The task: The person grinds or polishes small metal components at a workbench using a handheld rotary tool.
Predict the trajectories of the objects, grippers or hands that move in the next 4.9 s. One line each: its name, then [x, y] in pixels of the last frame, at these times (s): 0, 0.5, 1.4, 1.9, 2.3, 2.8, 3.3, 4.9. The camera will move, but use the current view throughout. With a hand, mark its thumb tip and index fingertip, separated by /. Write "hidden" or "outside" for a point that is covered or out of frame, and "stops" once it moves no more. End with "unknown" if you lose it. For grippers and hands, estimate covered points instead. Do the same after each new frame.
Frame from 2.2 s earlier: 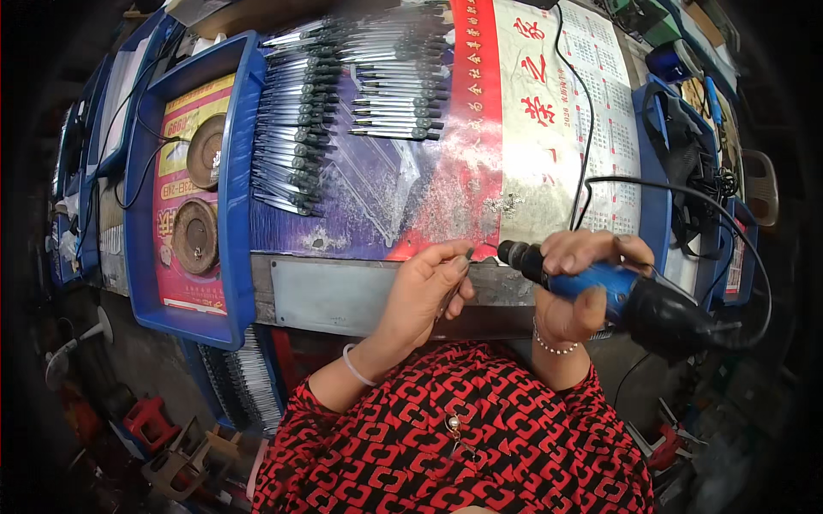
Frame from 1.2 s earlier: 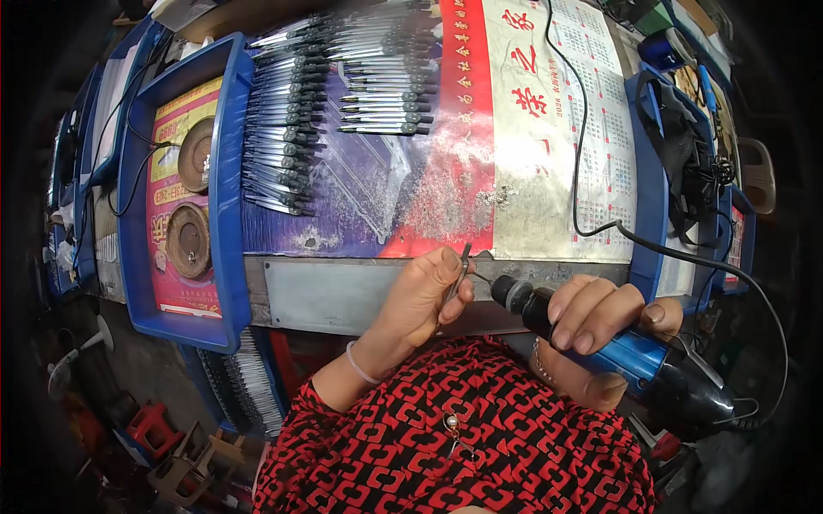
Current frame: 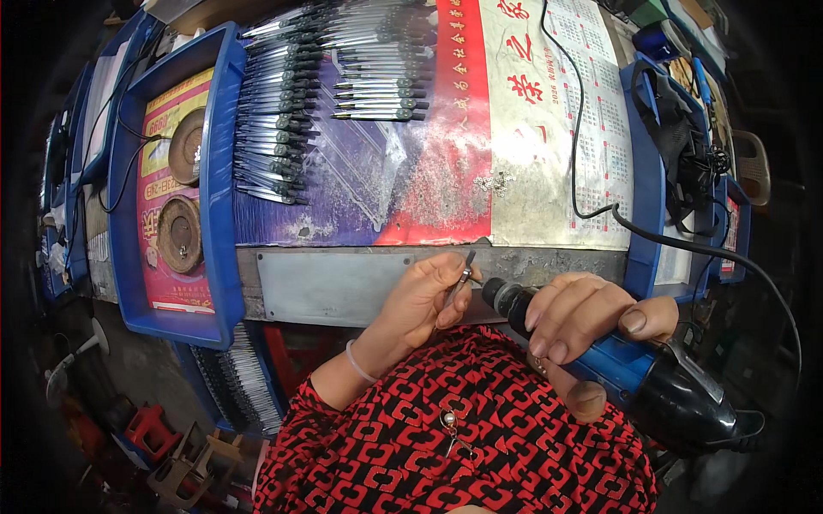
blue and black corded rotary tool: [620, 368] [629, 389] [593, 428] [552, 390] [540, 367] [476, 309] [542, 358] [472, 421]
metal drawing compass with dark head: [460, 280] [457, 271] [434, 331] [433, 335] [439, 332] [441, 327] [450, 323] [453, 325]
left hand: [456, 258]/[472, 272] [450, 256]/[466, 272] [418, 320]/[439, 331] [438, 340]/[437, 334] [442, 332]/[444, 328] [447, 325]/[454, 341] [453, 327]/[465, 338] [458, 332]/[465, 347]
right hand: [581, 412]/[644, 320] [580, 432]/[651, 347] [553, 450]/[607, 391] [520, 409]/[555, 354] [497, 379]/[530, 333] [453, 334]/[459, 301] [531, 361]/[536, 325] [447, 441]/[467, 405]

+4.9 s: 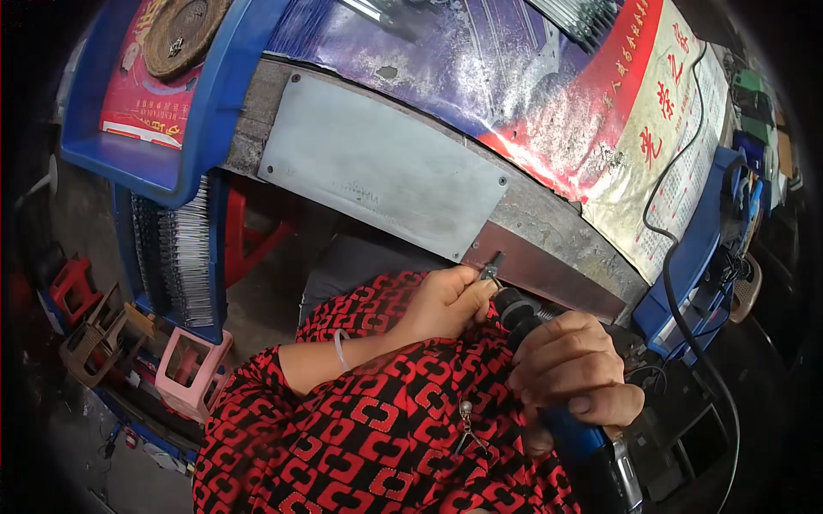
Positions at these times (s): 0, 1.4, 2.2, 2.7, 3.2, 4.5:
blue and black corded rotary tool: [574, 424] [577, 422] [575, 432] [568, 435] [580, 432] [576, 228]
metal drawing compass with dark head: [486, 274] [486, 275] [488, 274] [486, 276] [486, 271] [506, 270]
left hand: [490, 284]/[489, 304] [492, 283]/[493, 302] [493, 282]/[487, 306] [492, 283]/[483, 310] [492, 279]/[494, 296] [494, 284]/[504, 275]
right hand: [519, 439]/[579, 405] [526, 437]/[577, 399] [521, 446]/[591, 416] [511, 444]/[563, 408] [526, 445]/[596, 411] [542, 237]/[586, 206]

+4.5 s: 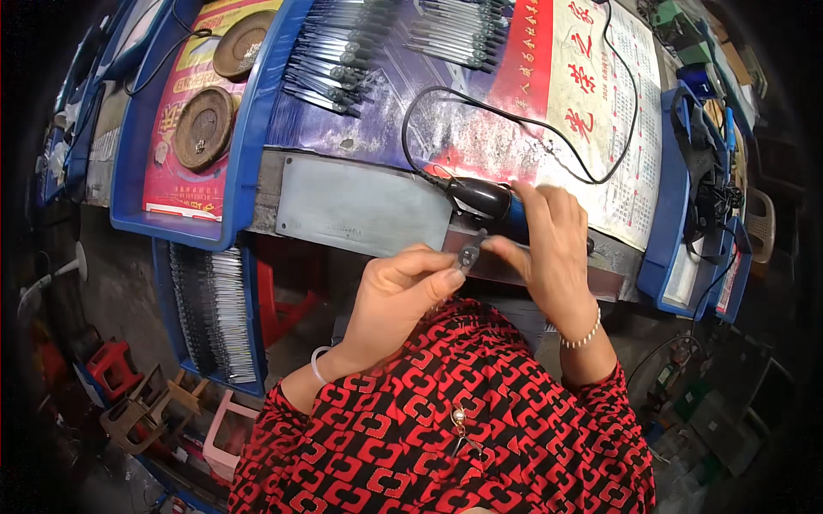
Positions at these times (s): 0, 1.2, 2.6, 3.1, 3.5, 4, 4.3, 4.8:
blue and black corded rotary tool: [517, 212] [524, 220] [639, 283] [582, 250] [567, 282] [585, 276] [587, 263] [603, 269]
metal drawing compass with dark head: [464, 262] [456, 296] [412, 283] [233, 357] [250, 352] hidden hidden hidden
left hand: [456, 275]/[466, 268] [464, 294]/[481, 283] [400, 294]/[406, 277] [228, 359]/[224, 353] [242, 347]/[240, 352] [330, 367]/[330, 363] [291, 281]/[292, 277] [283, 277]/[283, 274]
right hand: [499, 233]/[522, 192] [450, 331]/[450, 336] [639, 294]/[630, 209] [584, 261]/[577, 142] [567, 293]/[566, 174] [563, 306]/[572, 201] [542, 303]/[549, 212] [542, 308]/[553, 232]

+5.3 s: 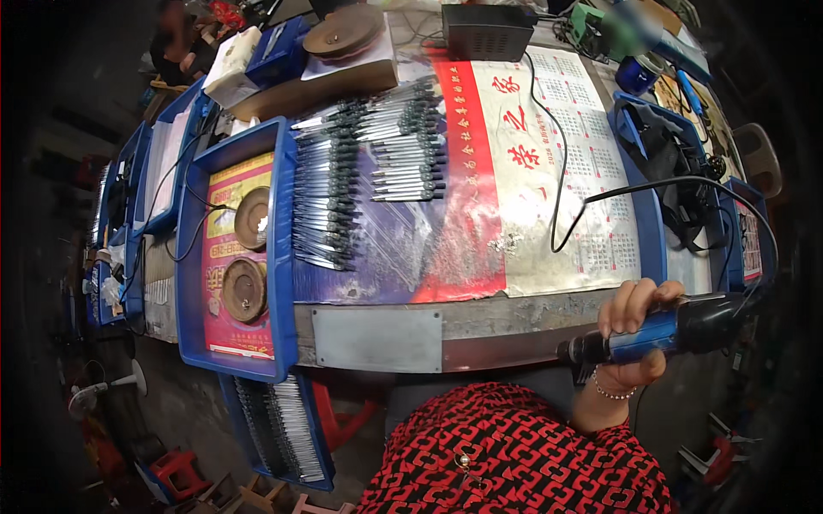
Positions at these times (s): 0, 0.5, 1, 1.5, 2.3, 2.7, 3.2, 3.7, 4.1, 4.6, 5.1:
blue and black corded rotary tool: [656, 333] [657, 329] [657, 328] [646, 328] [599, 285] [559, 248] [569, 275] [577, 274] [558, 245] [572, 307] [571, 351]
metal drawing compass with dark head: hidden hidden hidden [396, 105] [452, 347] [455, 331] [458, 300] [445, 304] [446, 311] [461, 317] [463, 328]
left hand: [371, 423]/[370, 421] [419, 346]/[420, 338] [397, 140]/[395, 128] [387, 119]/[382, 111] [456, 336]/[462, 332] [453, 316]/[463, 318] [456, 275]/[471, 272] [440, 282]/[450, 287] [435, 289]/[455, 295] [455, 292]/[459, 306] [453, 301]/[474, 312]
right hand: [655, 360]/[665, 286] [648, 352]/[661, 284] [641, 347]/[656, 292] [632, 348]/[645, 290] [580, 287]/[614, 233] [535, 245]/[568, 198] [564, 292]/[590, 217] [568, 286]/[605, 214] [536, 236]/[569, 193] [583, 343]/[620, 241] [553, 396]/[611, 289]

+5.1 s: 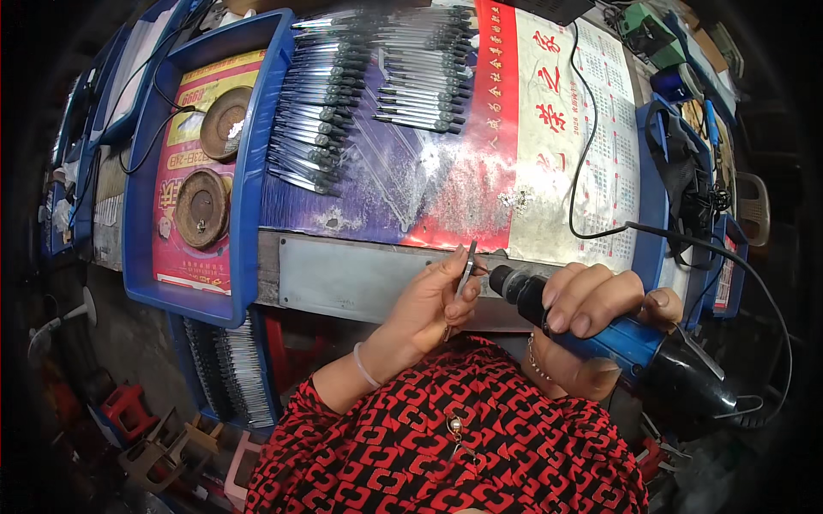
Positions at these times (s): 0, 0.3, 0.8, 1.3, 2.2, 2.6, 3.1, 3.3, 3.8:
blue and black corded rotary tool: [628, 346] [635, 374] [608, 377] [574, 384] [483, 308] [543, 361] [501, 415] stops
metal drawing compass with dark head: [462, 281] [454, 273] [442, 320] [450, 340] [452, 331] [457, 328] stops
left hand: [455, 249]/[476, 266] [446, 249]/[464, 263] [451, 325]/[446, 316] [451, 344]/[454, 338] [455, 331]/[460, 352] [461, 333]/[472, 343] stops
right hand: [603, 390]/[676, 293] [610, 429]/[688, 338] [583, 399]/[630, 332] [538, 393]/[584, 346] [466, 332]/[472, 296] [512, 390]/[535, 331] [483, 447]/[512, 401] [480, 443]/[511, 405] [476, 445]/[502, 412]

